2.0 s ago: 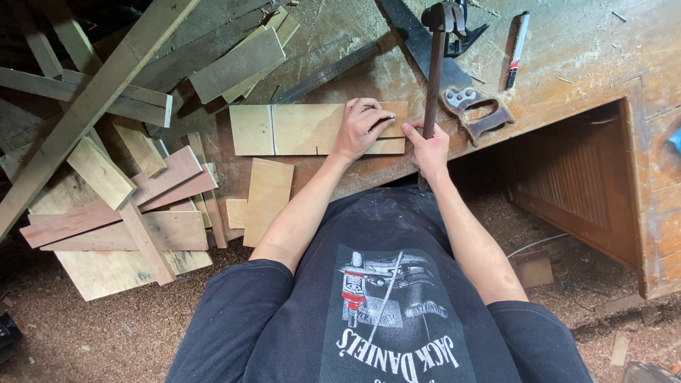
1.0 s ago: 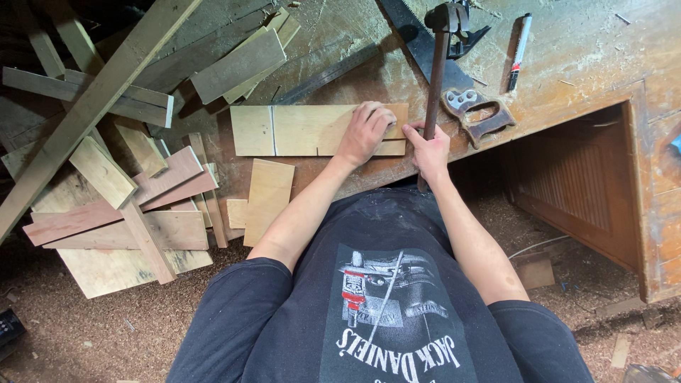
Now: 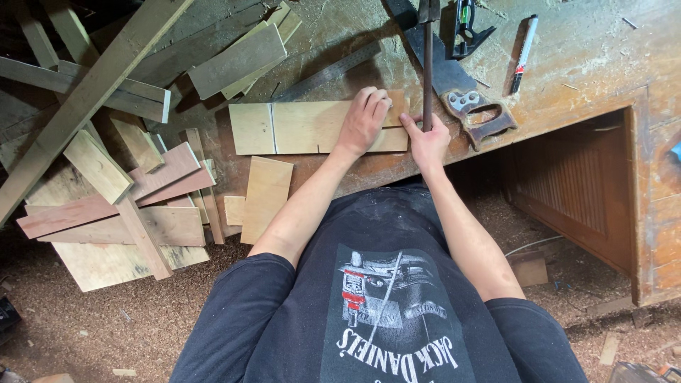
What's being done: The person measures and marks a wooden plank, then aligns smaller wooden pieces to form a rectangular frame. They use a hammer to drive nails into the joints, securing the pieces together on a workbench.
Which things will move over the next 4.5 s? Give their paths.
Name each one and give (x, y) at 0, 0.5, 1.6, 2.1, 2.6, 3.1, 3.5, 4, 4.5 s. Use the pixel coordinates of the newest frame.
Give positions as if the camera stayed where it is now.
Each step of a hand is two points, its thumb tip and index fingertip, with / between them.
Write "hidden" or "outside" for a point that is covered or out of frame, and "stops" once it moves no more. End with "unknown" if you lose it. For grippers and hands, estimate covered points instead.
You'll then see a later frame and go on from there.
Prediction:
claw hammer with dark handle: (428, 62) (424, 61) (423, 59) (423, 59) (424, 61) (426, 65) (432, 112) (422, 131) (415, 135)
small metal nail: hidden hidden (376, 94) (384, 101) (386, 103) hidden hidden hidden hidden
left hand: (384, 113)/(387, 101) (386, 103)/(385, 96) (378, 98)/(377, 90) (386, 106)/(386, 99) (388, 109)/(387, 101) (386, 110)/(385, 102) stops
right hand: (402, 116)/(412, 124) (398, 113)/(413, 129) (399, 110)/(413, 126) (400, 111)/(415, 128) (399, 111)/(415, 129) (415, 110)/(417, 131) (446, 160)/(444, 183) (441, 180)/(441, 201) (436, 181)/(439, 200)

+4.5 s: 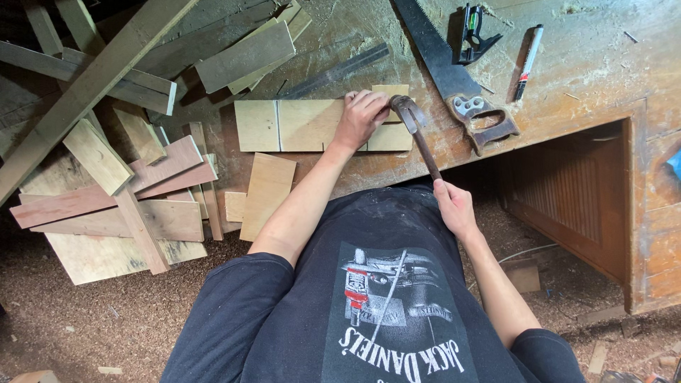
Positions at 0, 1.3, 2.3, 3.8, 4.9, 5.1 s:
right hand: (437, 182)/(440, 201) (434, 182)/(435, 204) (434, 183)/(435, 204) (433, 159)/(430, 179) (422, 160)/(421, 174) (422, 159)/(423, 175)

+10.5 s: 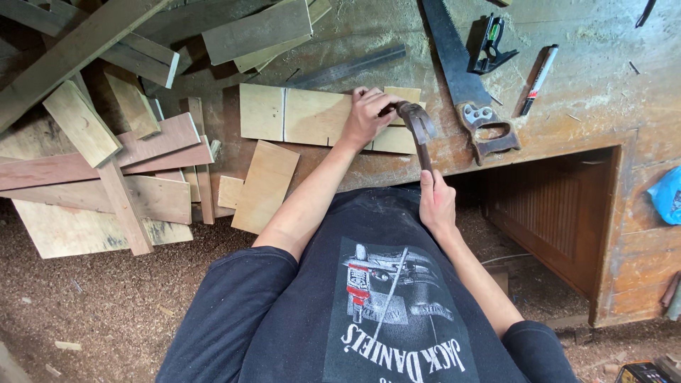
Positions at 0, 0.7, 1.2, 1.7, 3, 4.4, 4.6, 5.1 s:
claw hammer with dark handle: (420, 139) (425, 137) (420, 140) (420, 139) (440, 133) (418, 140) stops
right hand: (425, 170)/(424, 183) (430, 172)/(427, 183) (425, 170)/(425, 183) (426, 169)/(425, 180) (443, 166)/(432, 184) (425, 171)/(425, 178) stops

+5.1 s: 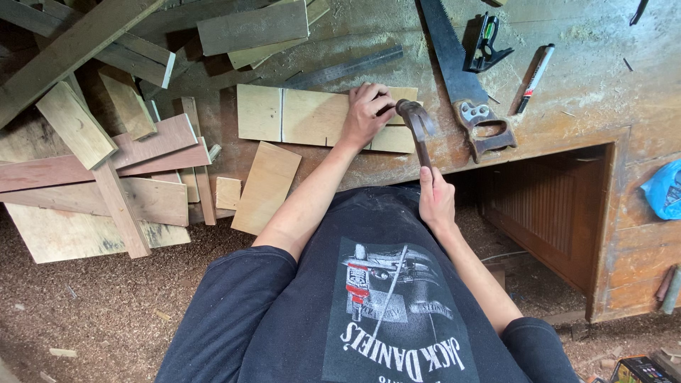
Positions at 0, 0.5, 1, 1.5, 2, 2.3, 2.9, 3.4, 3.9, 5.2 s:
left hand: (399, 112)/(393, 107) (397, 110)/(393, 106) (410, 129)/(400, 96) (406, 134)/(403, 82) (408, 135)/(404, 81) (408, 128)/(401, 88) (397, 109)/(396, 102) stops

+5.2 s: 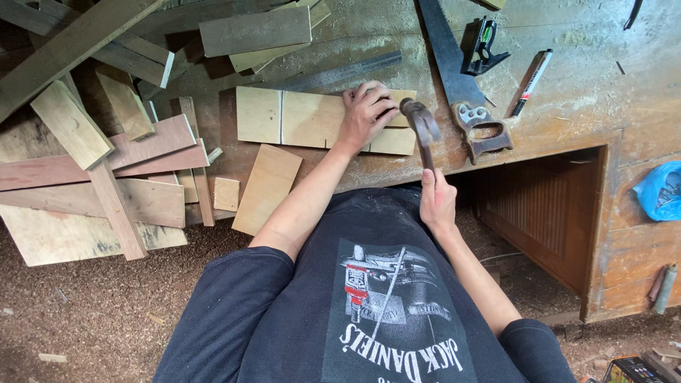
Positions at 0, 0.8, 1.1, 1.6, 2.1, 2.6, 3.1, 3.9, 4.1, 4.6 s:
claw hammer with dark handle: (424, 136) (421, 137) (427, 139) (419, 142) (426, 134) (443, 135) (445, 135) (440, 133) (440, 130) (444, 119)
left hand: (400, 113)/(395, 108) (398, 114)/(395, 109) (399, 115)/(395, 110) (395, 117)/(394, 109) (403, 135)/(399, 88) (402, 135)/(401, 85) (400, 136)/(401, 85) (387, 140)/(377, 79) (389, 135)/(385, 80) (342, 149)/(310, 80)
right hand: (427, 169)/(424, 177) (425, 170)/(422, 180) (429, 174)/(425, 179) (424, 172)/(421, 181) (432, 168)/(425, 186) (446, 167)/(433, 187) (447, 168)/(433, 188) (444, 163)/(432, 185) (444, 160)/(433, 183) (447, 153)/(442, 170)

